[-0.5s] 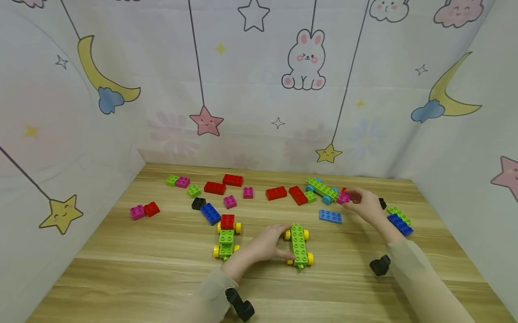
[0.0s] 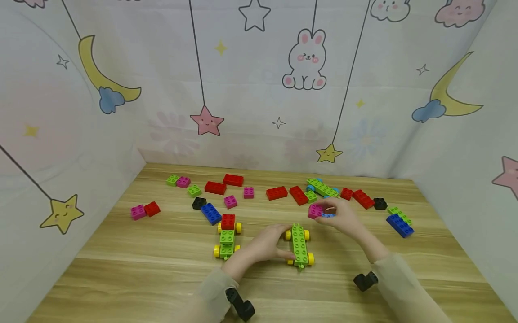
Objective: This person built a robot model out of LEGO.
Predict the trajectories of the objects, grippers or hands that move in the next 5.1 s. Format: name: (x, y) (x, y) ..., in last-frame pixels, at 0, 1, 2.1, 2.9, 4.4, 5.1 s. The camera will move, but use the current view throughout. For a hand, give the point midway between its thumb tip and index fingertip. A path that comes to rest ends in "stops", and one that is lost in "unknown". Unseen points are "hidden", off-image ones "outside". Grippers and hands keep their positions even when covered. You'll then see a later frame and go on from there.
small pink square brick: (315, 212) (301, 233) stops
right hand: (309, 210) (294, 232) (290, 232) stops

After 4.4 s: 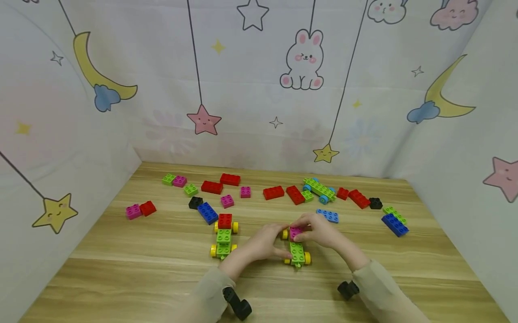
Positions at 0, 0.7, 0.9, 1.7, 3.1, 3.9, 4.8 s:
right hand: (286, 231) (287, 232) (287, 230) (344, 203) (394, 210) (397, 216) (403, 219)

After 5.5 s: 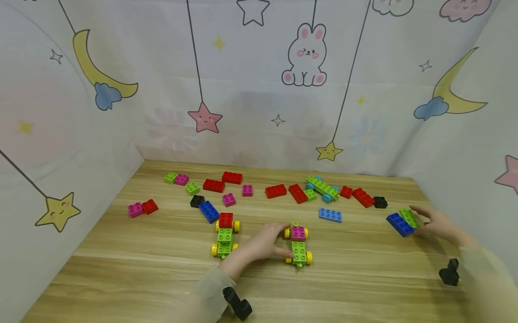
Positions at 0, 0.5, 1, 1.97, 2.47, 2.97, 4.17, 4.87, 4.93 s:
lime green rectangular brick: (410, 218) (409, 217) (410, 218) (421, 215) (399, 198) (357, 195) (301, 230) (300, 237) (300, 237)
right hand: (403, 218) (403, 218) (404, 218) (413, 213) (388, 196) (350, 194) (295, 228) (294, 235) (294, 235)

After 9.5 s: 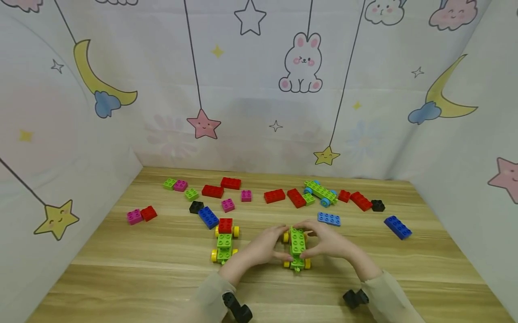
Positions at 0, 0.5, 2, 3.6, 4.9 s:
small red square brick: (344, 196) (344, 196) (344, 196) (345, 190) (323, 196)
right hand: (291, 238) (307, 221) (342, 190) (337, 189) (316, 195)

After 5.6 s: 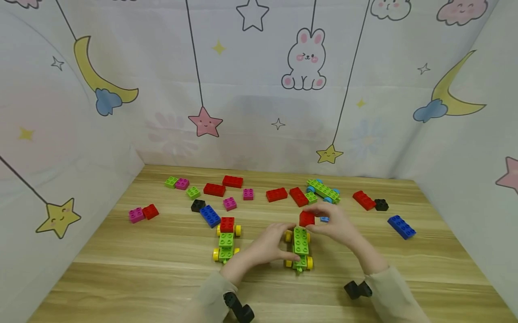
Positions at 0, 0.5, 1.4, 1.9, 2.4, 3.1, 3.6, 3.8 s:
small red square brick: (307, 218) (303, 229) stops
right hand: (299, 217) (296, 227) stops

